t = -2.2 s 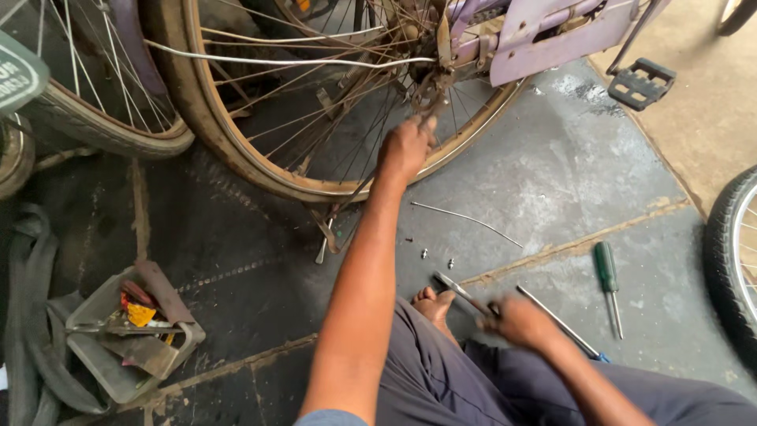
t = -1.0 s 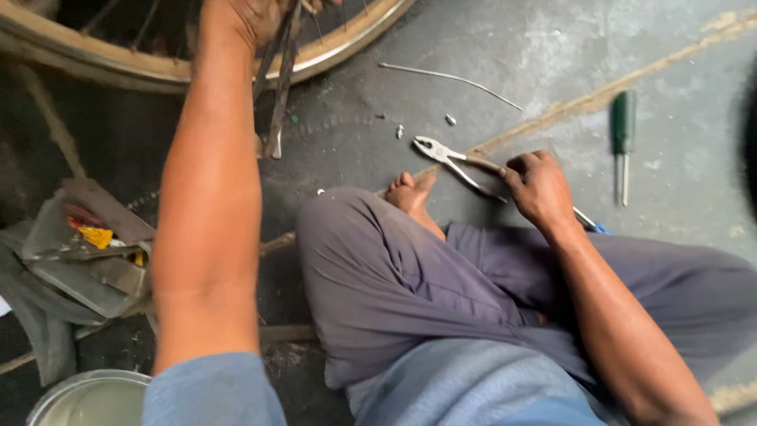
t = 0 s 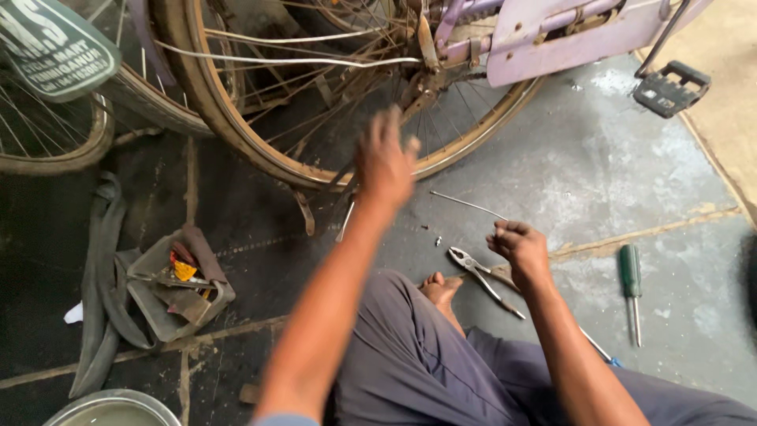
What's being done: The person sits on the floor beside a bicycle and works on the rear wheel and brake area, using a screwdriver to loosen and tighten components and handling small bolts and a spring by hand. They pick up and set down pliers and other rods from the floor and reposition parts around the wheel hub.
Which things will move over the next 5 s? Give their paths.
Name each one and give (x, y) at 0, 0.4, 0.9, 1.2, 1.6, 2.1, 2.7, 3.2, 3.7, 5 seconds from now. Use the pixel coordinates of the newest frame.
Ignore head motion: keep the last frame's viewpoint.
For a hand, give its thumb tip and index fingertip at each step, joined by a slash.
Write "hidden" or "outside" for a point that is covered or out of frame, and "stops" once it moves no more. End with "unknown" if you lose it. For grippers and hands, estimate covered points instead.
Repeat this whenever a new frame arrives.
small silver bolt: (481, 212) (485, 193) (474, 196) (472, 202) (472, 197) (469, 199) hidden hidden (457, 189) (449, 96)
left hand: (413, 143)/(397, 113) (481, 192)/(483, 192) (464, 187)/(458, 197) (463, 191)/(459, 201) (439, 189)/(474, 175) (462, 190)/(462, 189) (439, 180)/(443, 182) (427, 173)/(436, 191) (404, 174)/(413, 181) (411, 115)/(392, 121)
right hand: (498, 226)/(496, 221) (490, 200)/(489, 197) (472, 202)/(471, 197) (478, 200)/(473, 204) (477, 200)/(478, 201) (469, 197)/(470, 199) (449, 191)/(451, 186) (441, 199)/(443, 191) (467, 193)/(471, 189) (457, 94)/(458, 84)

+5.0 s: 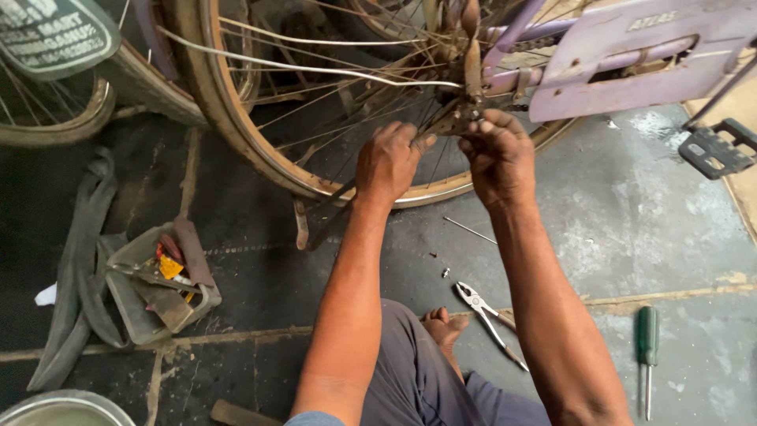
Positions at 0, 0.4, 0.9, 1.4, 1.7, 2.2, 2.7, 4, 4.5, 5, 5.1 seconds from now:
rusty bicycle kickstand: (360, 189) (358, 185) (358, 188) (363, 187) (363, 182) (361, 182) (359, 180) (367, 181) (375, 182) stops
small silver bolt: (477, 122) (464, 130) (460, 122) (460, 120) (459, 123) (463, 121) (459, 121) hidden hidden hidden hidden
left hand: (434, 140)/(412, 143) (432, 141)/(415, 143) (434, 138)/(417, 140) (435, 143)/(432, 126) (434, 136)/(435, 118) (435, 139)/(442, 111) (432, 142)/(441, 117) (446, 133)/(444, 103) (444, 134)/(444, 115) (455, 125)/(443, 108) (453, 118)/(444, 101)
right hand: (489, 125)/(490, 113) (471, 131)/(471, 121) (466, 124)/(467, 121) (465, 124)/(465, 122) (464, 126)/(465, 124) (467, 123)/(467, 122) (463, 125)/(465, 120) (481, 110)/(478, 104) (479, 112)/(472, 106) stops

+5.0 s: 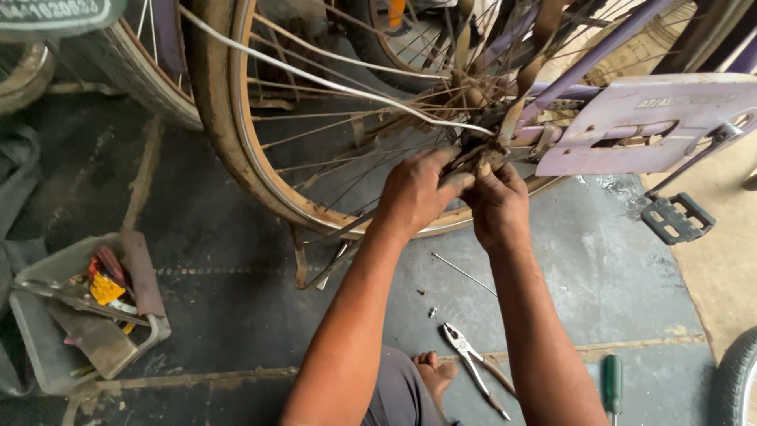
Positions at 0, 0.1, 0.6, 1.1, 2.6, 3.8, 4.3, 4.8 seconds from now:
rusty bicycle kickstand: (373, 218) (376, 218) (378, 219) (379, 220) (381, 221) (397, 234) (390, 233) (390, 226)
left hand: (469, 177)/(457, 157) (468, 170)/(459, 151) (461, 174)/(452, 156) (453, 179)/(457, 145) (463, 183)/(451, 169) (473, 194)/(459, 191) (459, 193)/(449, 189) (458, 186)/(443, 187)
right hand: (487, 161)/(477, 157) (484, 162)/(475, 157) (486, 161)/(471, 153) (472, 175)/(492, 172) (486, 170)/(492, 166) (502, 177)/(501, 169) (493, 173)/(490, 170) (474, 177)/(488, 170)

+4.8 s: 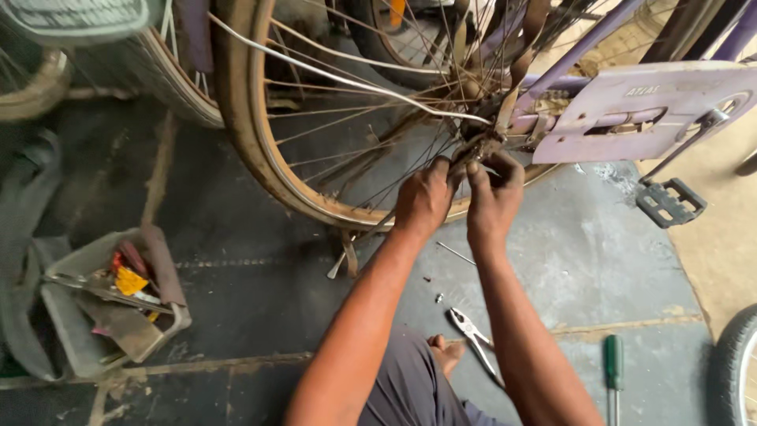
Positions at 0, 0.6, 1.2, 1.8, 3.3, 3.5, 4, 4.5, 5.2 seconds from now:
green-handled screwdriver: (615, 379) (615, 379) (615, 379) (615, 379) (616, 403) (603, 380) (548, 283) (526, 227) (520, 224)
left hand: (460, 172)/(445, 174) (459, 180)/(449, 176) (457, 180)/(452, 175) (460, 187)/(463, 149) unknown
right hand: (475, 162)/(487, 156) (487, 151)/(487, 154) (486, 160)/(490, 169) (488, 164)/(492, 166) (602, 348)/(625, 350) (597, 338)/(620, 325) (549, 317)/(549, 292) (523, 262)/(522, 234) (525, 243)/(525, 224)

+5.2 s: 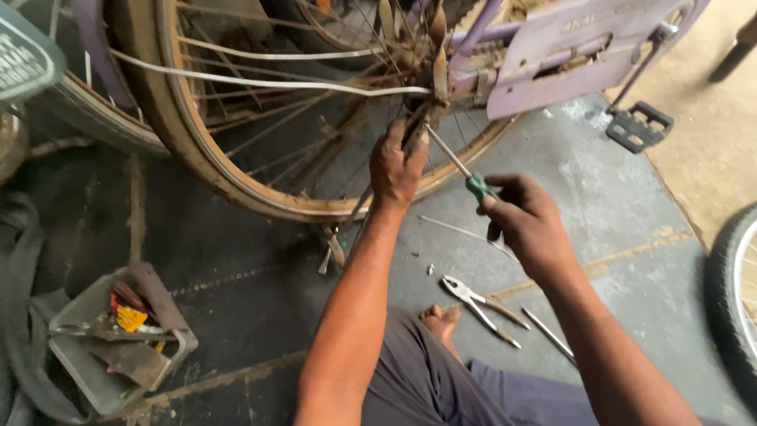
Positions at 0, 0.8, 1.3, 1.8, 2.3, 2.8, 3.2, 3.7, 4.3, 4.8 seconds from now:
left hand: (426, 134)/(416, 123) (431, 137)/(421, 123) (432, 144)/(419, 122) (439, 146)/(423, 119) (436, 147)/(418, 119) (421, 134)/(417, 118) (421, 134)/(418, 121) (424, 136)/(418, 117) (423, 138)/(422, 117) (434, 137)/(423, 126)
right hand: (485, 197)/(484, 178) (485, 202)/(488, 188) (491, 196)/(492, 183) (490, 193)/(477, 190) (490, 189)/(478, 185) (487, 189)/(476, 191) (489, 187)/(474, 191) (489, 187)/(475, 187) (477, 199)/(477, 196) (483, 200)/(482, 197)

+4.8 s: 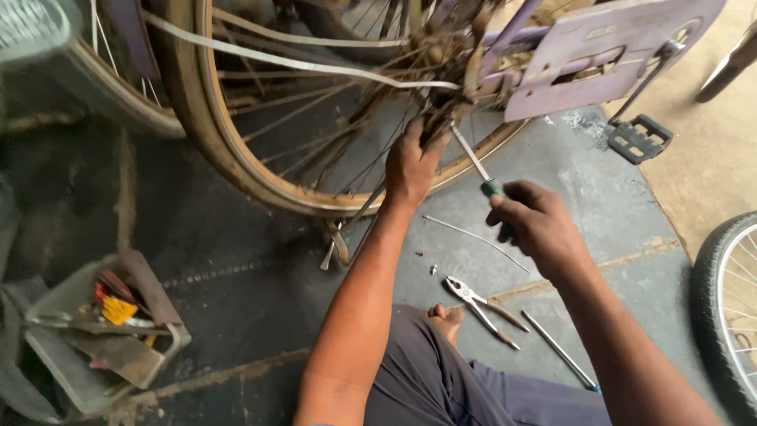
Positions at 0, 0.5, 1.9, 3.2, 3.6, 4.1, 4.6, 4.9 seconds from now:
green-handled screwdriver: (488, 185) (528, 188) (510, 145) (499, 132) (500, 135) (497, 144) (494, 152) (487, 152)
rusty bicycle kickstand: (380, 193) (400, 199) (386, 202) (376, 197) (383, 199) (356, 192) stops
small silver bolt: (452, 124) (452, 124) (452, 122) hidden hidden (451, 126) (442, 134) (435, 136)
left hand: (448, 136)/(436, 124) (480, 141)/(455, 149) (444, 155)/(438, 156) (285, 245)/(300, 248) (288, 246)/(307, 251) (235, 233)/(257, 234) stops
right hand: (497, 201)/(494, 198) (530, 208)/(540, 185) (475, 131)/(482, 137) (467, 125)/(472, 128) (469, 130)/(472, 132) (468, 136)/(470, 136) (462, 144)/(466, 143) (449, 149)/(456, 146)

